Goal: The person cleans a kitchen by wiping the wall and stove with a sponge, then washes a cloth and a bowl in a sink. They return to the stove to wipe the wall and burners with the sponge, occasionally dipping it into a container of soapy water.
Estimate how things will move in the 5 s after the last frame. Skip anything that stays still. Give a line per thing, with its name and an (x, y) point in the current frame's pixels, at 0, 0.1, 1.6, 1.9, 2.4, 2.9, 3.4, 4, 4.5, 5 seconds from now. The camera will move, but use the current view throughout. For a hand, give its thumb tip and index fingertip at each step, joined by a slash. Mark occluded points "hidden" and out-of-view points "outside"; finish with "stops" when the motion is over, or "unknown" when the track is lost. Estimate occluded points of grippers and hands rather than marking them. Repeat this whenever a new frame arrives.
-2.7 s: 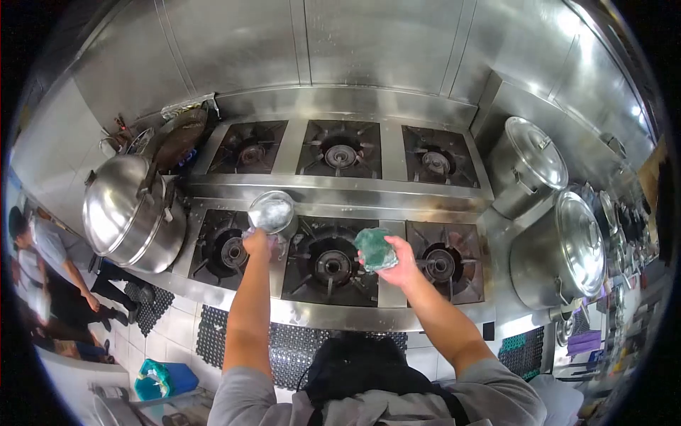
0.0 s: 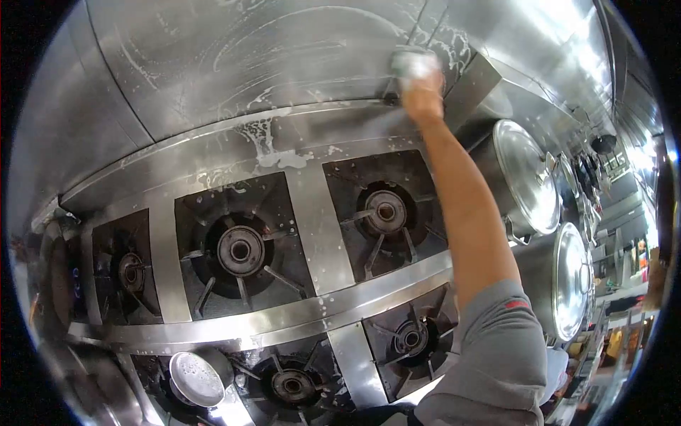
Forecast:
green scouring sponge: (414, 64) hidden outside (492, 424) (502, 423) (499, 423) (497, 424) outside outside outside
small purple cloth: hidden hidden hidden (360, 419) (379, 416) (417, 405) (362, 425) outside outside outside

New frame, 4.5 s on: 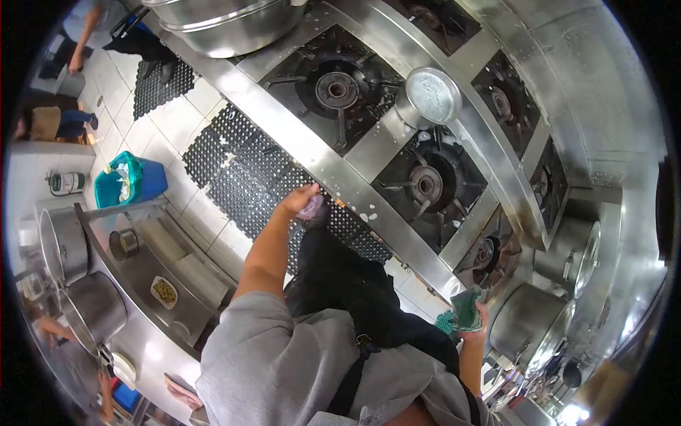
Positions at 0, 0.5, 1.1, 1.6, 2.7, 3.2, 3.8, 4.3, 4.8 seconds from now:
green scouring sponge: (466, 310) (465, 309) (467, 314) (467, 294) hidden hidden outside outside (495, 60)
small purple cloth: (311, 207) (338, 216) (302, 182) (275, 179) (296, 91) hidden hidden hidden (276, 92)
left hand: (321, 191)/(325, 199) (343, 203)/(335, 193) (301, 163)/(296, 160) (276, 164)/(267, 161) (301, 85)/(286, 78) unknown
right hand: (476, 303)/(467, 296) (477, 301)/(466, 294) (478, 308)/(468, 301) (480, 288)/(467, 280) unknown

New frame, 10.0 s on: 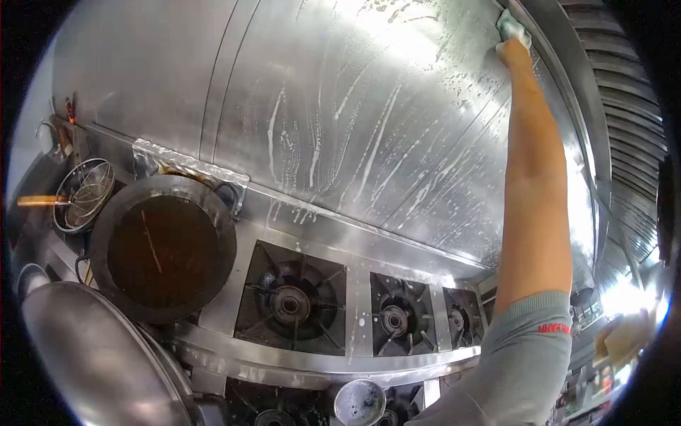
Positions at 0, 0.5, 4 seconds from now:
green scouring sponge: hidden (365, 177) (530, 208)

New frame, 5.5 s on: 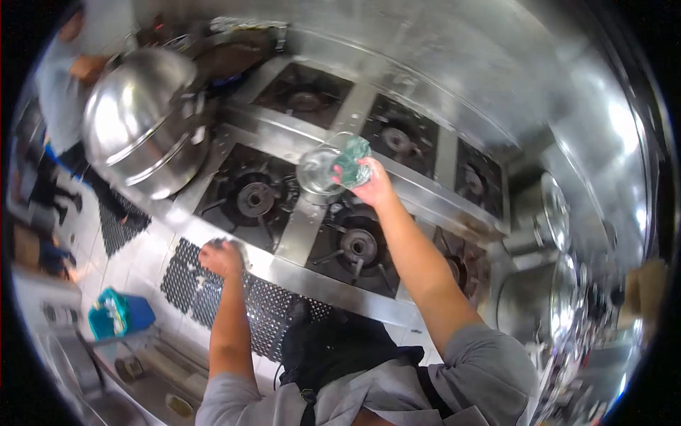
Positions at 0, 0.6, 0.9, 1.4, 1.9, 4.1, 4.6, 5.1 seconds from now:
green scouring sponge: (353, 162) (483, 281) (497, 232) (534, 37) outside (557, 63) (551, 74) (544, 85)
left hand: (223, 243)/(209, 245) (308, 269)/(294, 263) (314, 267)/(303, 262) (312, 252)/(304, 248) (309, 251)/(298, 243) (312, 259)/(302, 257) unknown
right hand: (361, 160)/(349, 154) (494, 284)/(487, 273) (510, 237)/(496, 225) (537, 43)/(537, 42) outside (548, 71)/(554, 61) unknown

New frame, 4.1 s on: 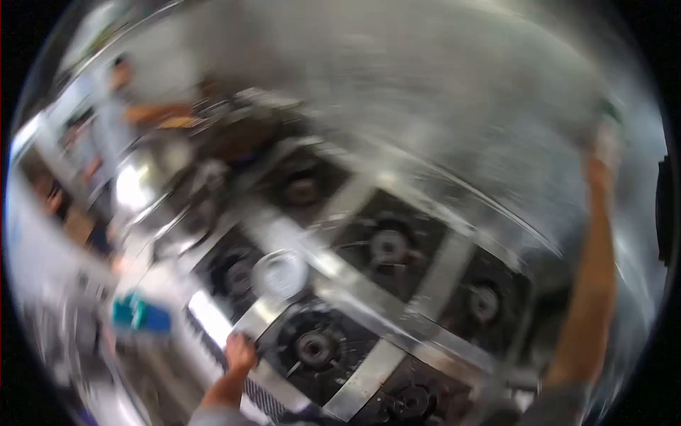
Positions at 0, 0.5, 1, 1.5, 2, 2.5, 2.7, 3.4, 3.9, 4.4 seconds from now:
green scouring sponge: (610, 120) (602, 143) (593, 164) (584, 183) (509, 158) (538, 129) (550, 116) (584, 73) (476, 172) (324, 296)

